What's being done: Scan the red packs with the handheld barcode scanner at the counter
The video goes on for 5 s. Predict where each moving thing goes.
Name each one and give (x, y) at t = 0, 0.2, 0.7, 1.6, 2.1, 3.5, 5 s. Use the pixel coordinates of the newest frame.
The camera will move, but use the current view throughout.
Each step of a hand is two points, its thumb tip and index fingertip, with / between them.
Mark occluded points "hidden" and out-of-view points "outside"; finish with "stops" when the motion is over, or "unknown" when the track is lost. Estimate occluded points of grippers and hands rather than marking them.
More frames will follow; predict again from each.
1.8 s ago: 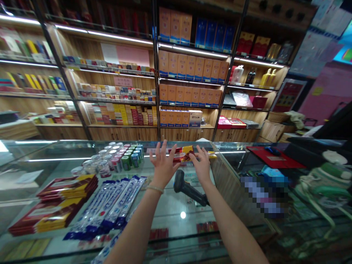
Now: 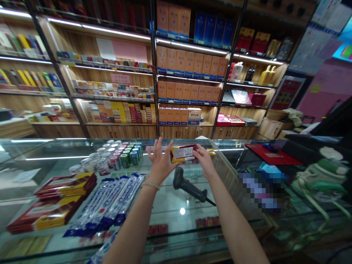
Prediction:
red and yellow pack: (183, 153) (183, 154) (178, 151) (177, 152) (175, 152) (176, 151) (185, 151)
black handheld barcode scanner: (188, 186) (188, 186) (188, 186) (185, 180) (188, 174) (182, 185) (186, 190)
left hand: (180, 162)/(172, 143) (178, 163)/(175, 148) (172, 160)/(170, 147) (171, 161)/(169, 148) (170, 161)/(167, 147) (170, 161)/(167, 147) (171, 156)/(170, 148)

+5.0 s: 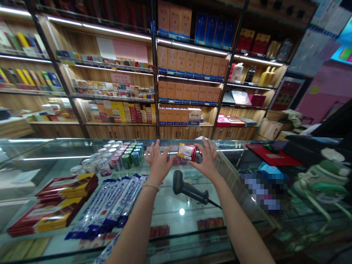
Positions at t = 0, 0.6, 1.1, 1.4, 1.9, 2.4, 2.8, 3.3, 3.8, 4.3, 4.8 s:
red and yellow pack: (187, 152) (184, 157) (185, 158) (185, 156) (186, 155) (184, 151) (153, 161) (66, 193) (29, 222) (33, 231) (40, 222)
left hand: (173, 157)/(172, 148) (184, 160)/(181, 162) (179, 157)/(178, 159) (173, 153)/(173, 156) (177, 163)/(176, 146) (170, 159)/(173, 144) (140, 169)/(145, 152) (54, 203)/(62, 178) (12, 235)/(29, 205) (21, 238)/(37, 209) (19, 239)/(31, 214)
right hand: (190, 160)/(194, 146) (184, 166)/(184, 153) (185, 165)/(186, 150) (190, 162)/(194, 150) (193, 160)/(195, 149) (191, 158)/(194, 145) (165, 167)/(169, 152) (90, 198)/(106, 173) (48, 230)/(70, 198) (44, 240)/(70, 204) (41, 241)/(69, 200)

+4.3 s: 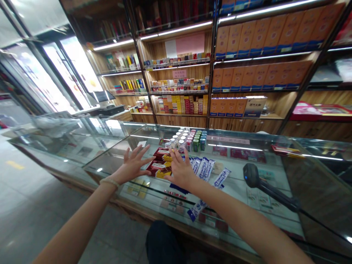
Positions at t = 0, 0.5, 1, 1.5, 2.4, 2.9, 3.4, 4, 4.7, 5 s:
red and yellow pack: (161, 169) (162, 161) stops
red and yellow pack: (287, 149) (287, 149) (287, 149) (287, 149) (287, 149) (287, 149) (287, 149) (285, 142) (288, 141) (289, 132)
left hand: (150, 171)/(154, 159) (150, 171)/(152, 160) (163, 165)/(164, 148) (185, 154)/(185, 140) (243, 147)/(240, 134) (283, 141)/(276, 129) (281, 143)/(270, 133) (280, 148)/(268, 141) (278, 147)/(272, 145) (277, 140)/(271, 138)
right hand: (162, 176)/(169, 161) (162, 176)/(169, 158) (175, 167)/(177, 149) (204, 154)/(204, 141) (277, 149)/(279, 138) (301, 145)/(304, 135) (302, 147)/(308, 139) (294, 149)/(301, 144) (300, 149)/(297, 146) (301, 140)/(301, 135)

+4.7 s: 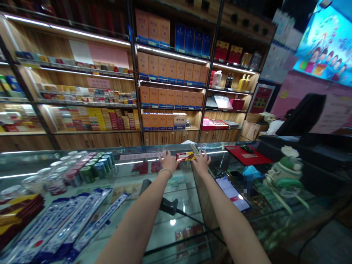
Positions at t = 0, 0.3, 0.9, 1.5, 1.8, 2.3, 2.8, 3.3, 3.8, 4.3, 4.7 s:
red and yellow pack: (185, 155) (181, 149) (162, 149) (156, 157) (157, 160) (154, 162) (147, 164) (146, 170) (155, 175) (148, 170) (153, 163)
left hand: (179, 162)/(177, 161) (174, 157)/(172, 155) (151, 158)/(150, 156) (143, 168)/(143, 163) (144, 169)/(143, 162) (149, 174)/(145, 154) (146, 170)/(142, 158) (150, 171)/(147, 158) (156, 177)/(156, 162) (156, 180)/(145, 154) (153, 174)/(135, 149)
right hand: (193, 159)/(193, 157) (190, 153)/(190, 149) (173, 155)/(174, 150) (168, 159)/(168, 160) (169, 159)/(168, 162) (166, 161)/(166, 164) (157, 165)/(154, 168) (161, 161)/(159, 158) (157, 166)/(157, 167) (159, 164)/(159, 167) (166, 159)/(166, 164)

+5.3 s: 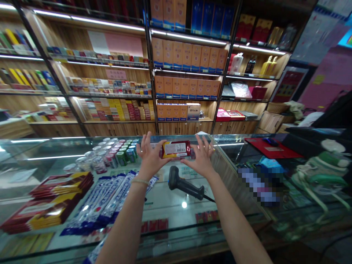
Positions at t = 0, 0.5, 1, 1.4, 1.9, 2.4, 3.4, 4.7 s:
black handheld barcode scanner: (184, 184) (184, 184) (180, 183) (179, 181) (190, 178) (186, 176) (186, 193) (186, 193)
right hand: (181, 158)/(188, 149) (183, 155)/(188, 146) (175, 193)/(181, 175) (179, 189)/(180, 180) (191, 189)/(190, 177) (189, 186)/(189, 177) (183, 155)/(188, 146) (191, 153)/(185, 144)

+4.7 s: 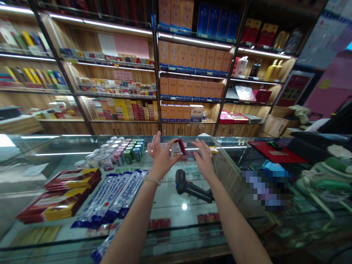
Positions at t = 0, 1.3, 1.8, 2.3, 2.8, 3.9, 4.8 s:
red and yellow pack: (181, 147) (166, 161) (139, 163) (94, 176) (48, 203) (46, 206) (46, 206)
left hand: (181, 155)/(176, 142) (165, 173)/(162, 152) (125, 173)/(124, 153) (80, 186)/(81, 160) (27, 217)/(34, 193) (52, 203)/(53, 174) (136, 165)/(136, 148)
right hand: (195, 154)/(190, 145) (174, 172)/(176, 157) (149, 174)/(154, 157) (108, 187)/(117, 164) (50, 219)/(76, 188) (75, 203)/(80, 174) (172, 165)/(175, 149)

